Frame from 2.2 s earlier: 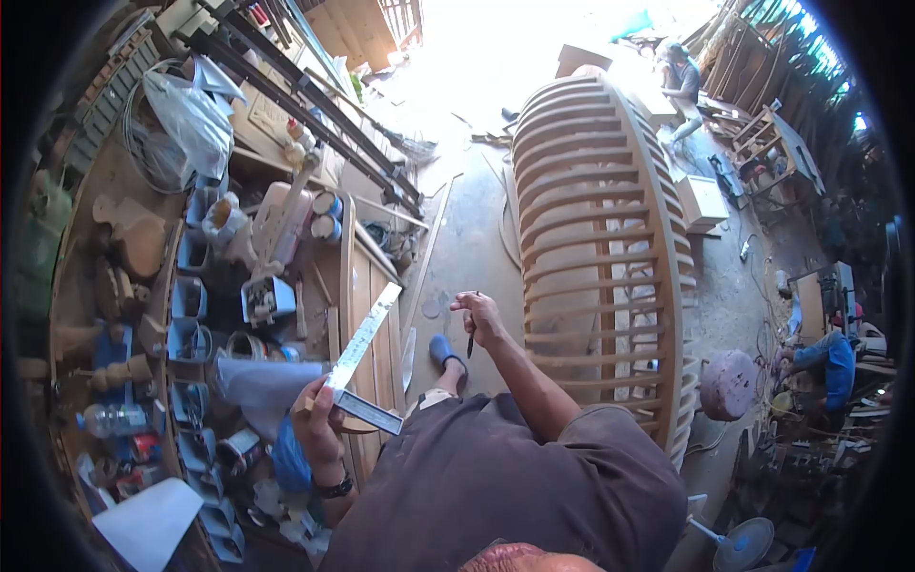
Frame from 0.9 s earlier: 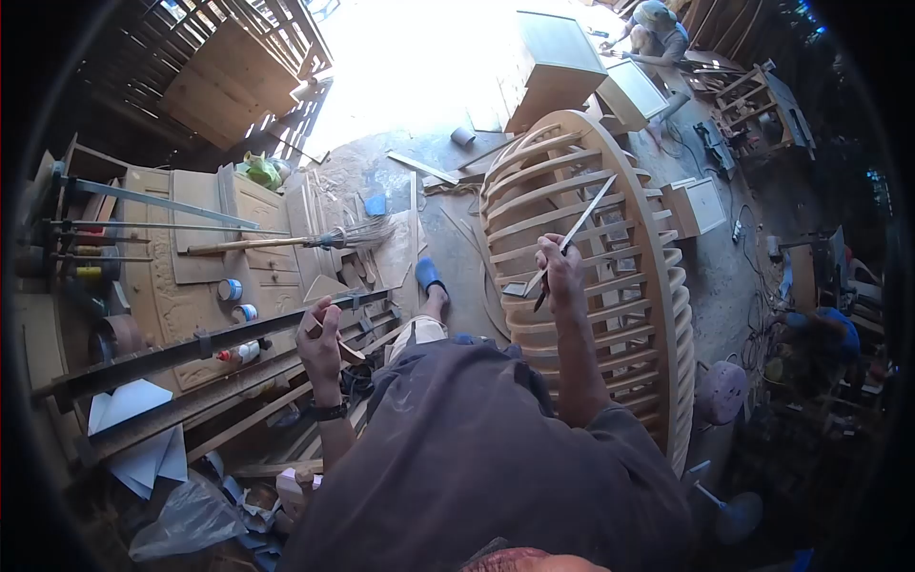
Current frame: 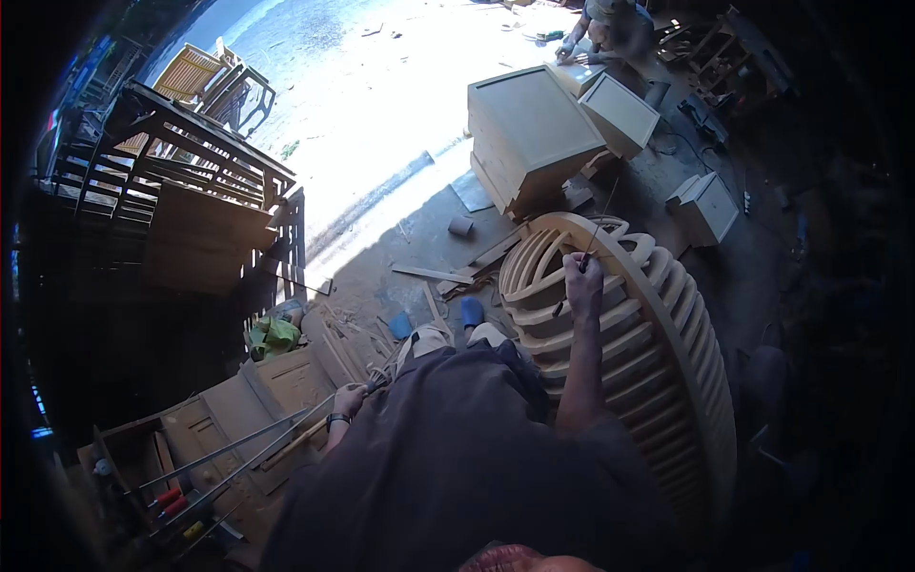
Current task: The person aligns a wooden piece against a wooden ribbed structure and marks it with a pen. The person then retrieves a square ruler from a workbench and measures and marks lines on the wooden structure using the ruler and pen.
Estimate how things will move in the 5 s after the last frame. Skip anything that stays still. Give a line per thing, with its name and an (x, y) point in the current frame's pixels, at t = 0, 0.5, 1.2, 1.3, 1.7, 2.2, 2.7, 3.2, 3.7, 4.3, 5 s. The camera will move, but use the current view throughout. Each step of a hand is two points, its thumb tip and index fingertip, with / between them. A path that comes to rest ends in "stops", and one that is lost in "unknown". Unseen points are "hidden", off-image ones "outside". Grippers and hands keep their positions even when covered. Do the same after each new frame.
metal square ruler: (589, 249) (545, 158) (525, 86) (528, 84) (531, 75) (538, 78) (539, 83) (571, 108) (563, 130) (564, 124) (569, 130)
left hand: (365, 389)/(366, 387) (343, 322)/(344, 322) (283, 133)/(285, 133) (293, 132)/(295, 134) (321, 100)/(321, 105) (388, 23)/(386, 29) outside (495, 8)/(493, 11) (608, 13)/(608, 17) (607, 25)/(604, 28) (612, 29)/(611, 32)
right hand: (568, 255)/(570, 260) (529, 159)/(532, 166) (507, 90)/(512, 102) (507, 87)/(513, 100) (517, 71)/(521, 85) (522, 69)/(521, 84) (527, 73)/(523, 85) (565, 96)/(561, 107) (553, 109)/(556, 130) (556, 107)/(558, 118) (556, 107)/(558, 122)

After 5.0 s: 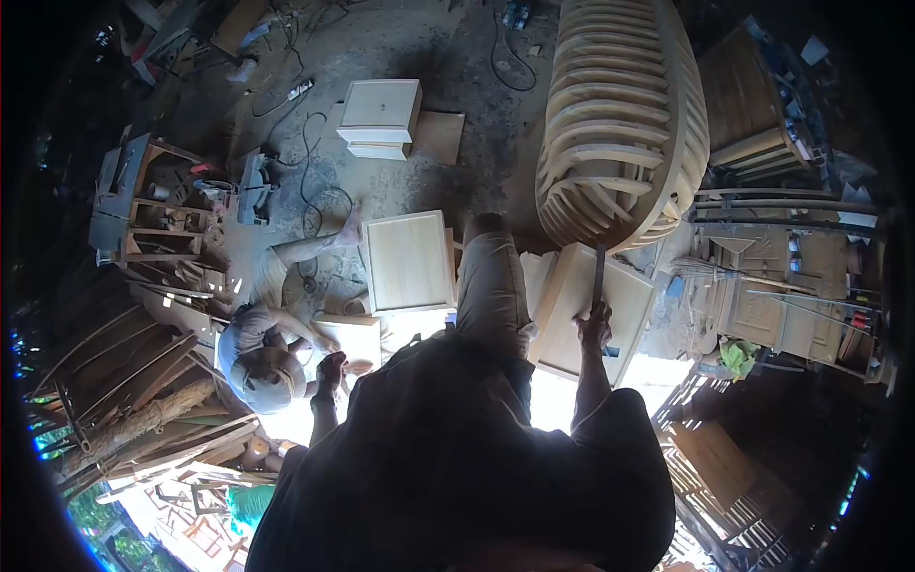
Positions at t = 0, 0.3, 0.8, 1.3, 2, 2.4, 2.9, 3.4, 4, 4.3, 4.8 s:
metal square ruler: (598, 290) (608, 288) (689, 129) (687, 123) (690, 119) (663, 146) (591, 167) (563, 195) (531, 196) (537, 224) (591, 235)
curved wooden piece: hidden hidden hidden hidden (516, 17) (589, 34) (627, 80) (629, 148) (659, 163) (653, 174) (633, 143)
left hand: (342, 355)/(343, 353) (351, 333)/(351, 332) (421, 135)/(417, 133) (393, 102)/(388, 105) outside (614, 8)/(612, 17) (641, 75)/(645, 78) (634, 141)/(641, 144) (665, 146)/(672, 149) (654, 159)/(665, 163) (668, 119)/(686, 134)
right hand: (576, 321)/(599, 305) (599, 306)/(607, 303) (675, 127)/(685, 136) (676, 127)/(677, 138) (678, 123)/(681, 133) (650, 135)/(638, 148) (581, 151)/(566, 160) (552, 181)/(536, 185) (526, 184)/(520, 195) (533, 213)/(531, 220) (578, 220)/(577, 232)

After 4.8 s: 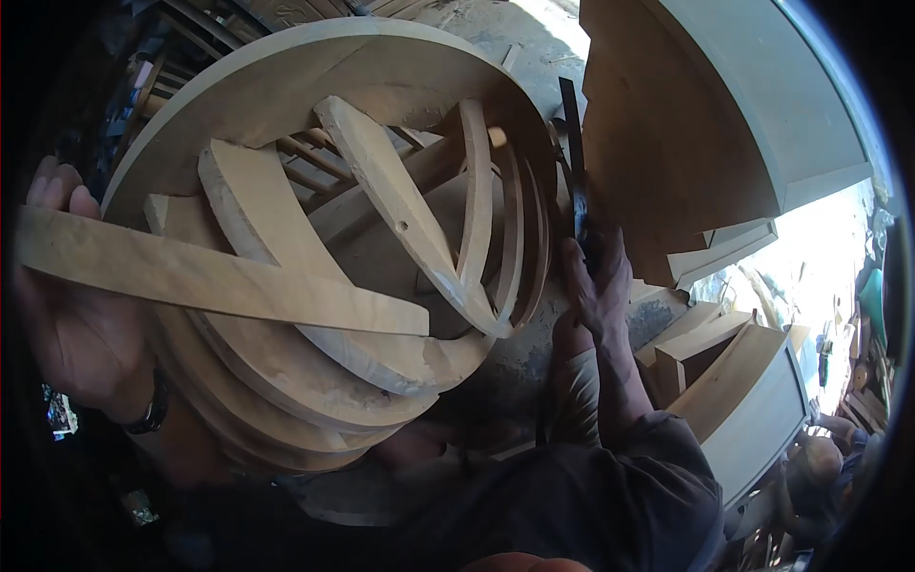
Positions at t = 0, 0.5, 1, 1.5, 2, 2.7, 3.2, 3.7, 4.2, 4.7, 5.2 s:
metal square ruler: (578, 186) (572, 162) (546, 266) (544, 224) (561, 236) (563, 234) (545, 248) (537, 277) (531, 270) (530, 273) (533, 283)
black pen: hidden hidden hidden hidden hidden hidden hidden hidden (668, 284) (638, 242) (618, 133)
curved wooden piece: (229, 282) (258, 376) (302, 439) (333, 477) hidden hidden hidden hidden hidden hidden hidden
right hand: (572, 241)/(593, 224) (569, 233)/(586, 185) (575, 348)/(577, 291) (558, 282)/(567, 241) (560, 278)/(571, 239) (559, 279)/(569, 243) (537, 317)/(557, 249) (619, 298)/(629, 253) (659, 294)/(641, 247) (661, 228)/(632, 204) (597, 131)/(594, 134)

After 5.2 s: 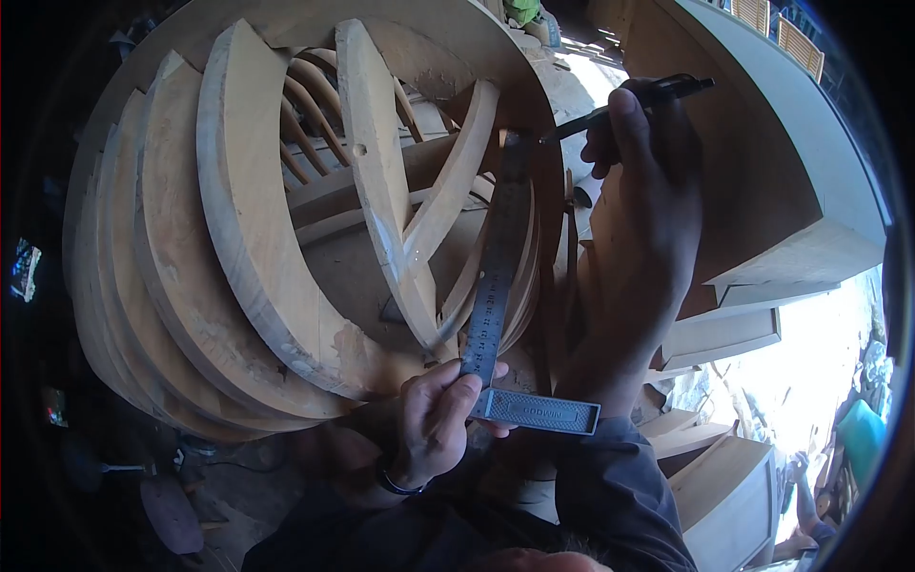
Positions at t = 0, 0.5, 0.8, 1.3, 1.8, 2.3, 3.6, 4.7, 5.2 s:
metal square ruler: (495, 293) (483, 307) (466, 334) (490, 320) (504, 317) (504, 324) outside (492, 302) (510, 310)
black pen: (629, 109) (614, 99) (605, 134) (624, 206) (531, 320) (523, 355) outside (546, 260) (545, 266)
left hand: (468, 377)/(498, 371) (458, 410)/(490, 396) (446, 445)/(474, 425) (466, 439)/(482, 422) (478, 438)/(481, 428) (478, 454)/(483, 424) (468, 435)/(476, 410) (471, 402)/(500, 394) (503, 404)/(528, 414)
right hand: (604, 94)/(603, 113) (588, 68)/(564, 67) (539, 118)/(560, 72) (581, 220)/(587, 161) (484, 355)/(507, 323) (476, 375)/(507, 346) outside (523, 270)/(539, 250) (550, 279)/(548, 251)

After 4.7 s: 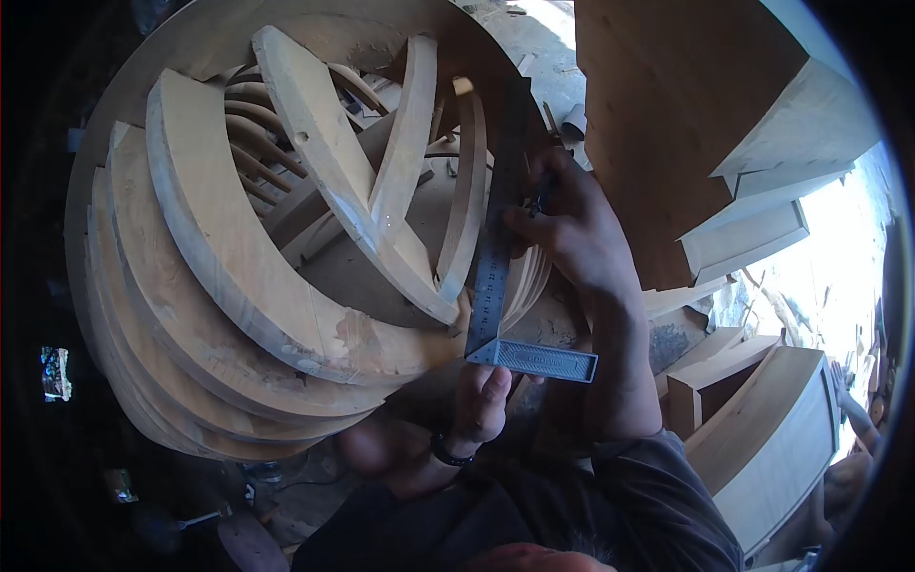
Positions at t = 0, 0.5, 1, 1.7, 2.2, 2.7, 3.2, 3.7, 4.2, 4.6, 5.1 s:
metal square ruler: (495, 257) (518, 262) (508, 261) (504, 242) stops
black pen: (540, 197) (544, 205) (538, 199) (553, 196) (587, 110) (497, 16) (516, 17) (498, 22) (502, 29) (496, 30) (504, 20)
left hand: (500, 369)/(531, 353) (534, 364)/(564, 368) (518, 359)/(545, 360) (537, 371)/(572, 377) (534, 360)/(572, 363) (528, 361)/(564, 366) (528, 368)/(560, 365) stops
right hand: (517, 215)/(530, 189) (553, 218)/(542, 189) (538, 203)/(535, 185) (509, 173)/(512, 157) (589, 84)/(557, 74) (457, 48)/(467, 58) (479, 42)/(490, 50) (457, 53)/(469, 61) (465, 59)/(475, 69) (459, 58)/(471, 67) (467, 38)/(482, 56)

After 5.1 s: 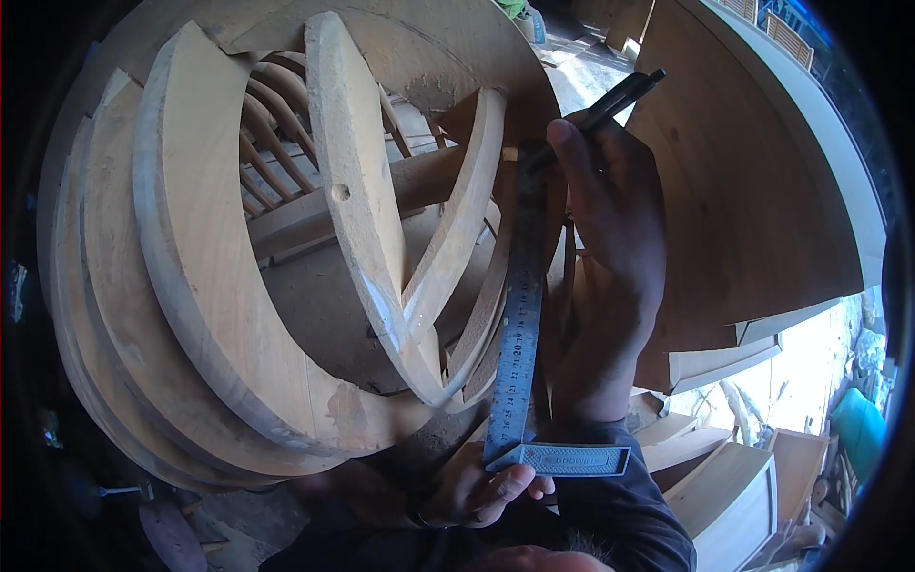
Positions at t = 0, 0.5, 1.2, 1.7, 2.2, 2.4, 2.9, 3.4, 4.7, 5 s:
black pen: (598, 116) (651, 111) (649, 124) (609, 136) (594, 127) (595, 124) (608, 121) (615, 129) (595, 124) (587, 125)
right hand: (556, 123)/(555, 143) (615, 102)/(600, 111) (724, 123)/(628, 154) (570, 125)/(568, 133) (558, 129)/(556, 140) (563, 128)/(560, 140) (579, 119)/(581, 139) (571, 131)/(579, 147) (549, 136)/(565, 150) (544, 141)/(558, 148)

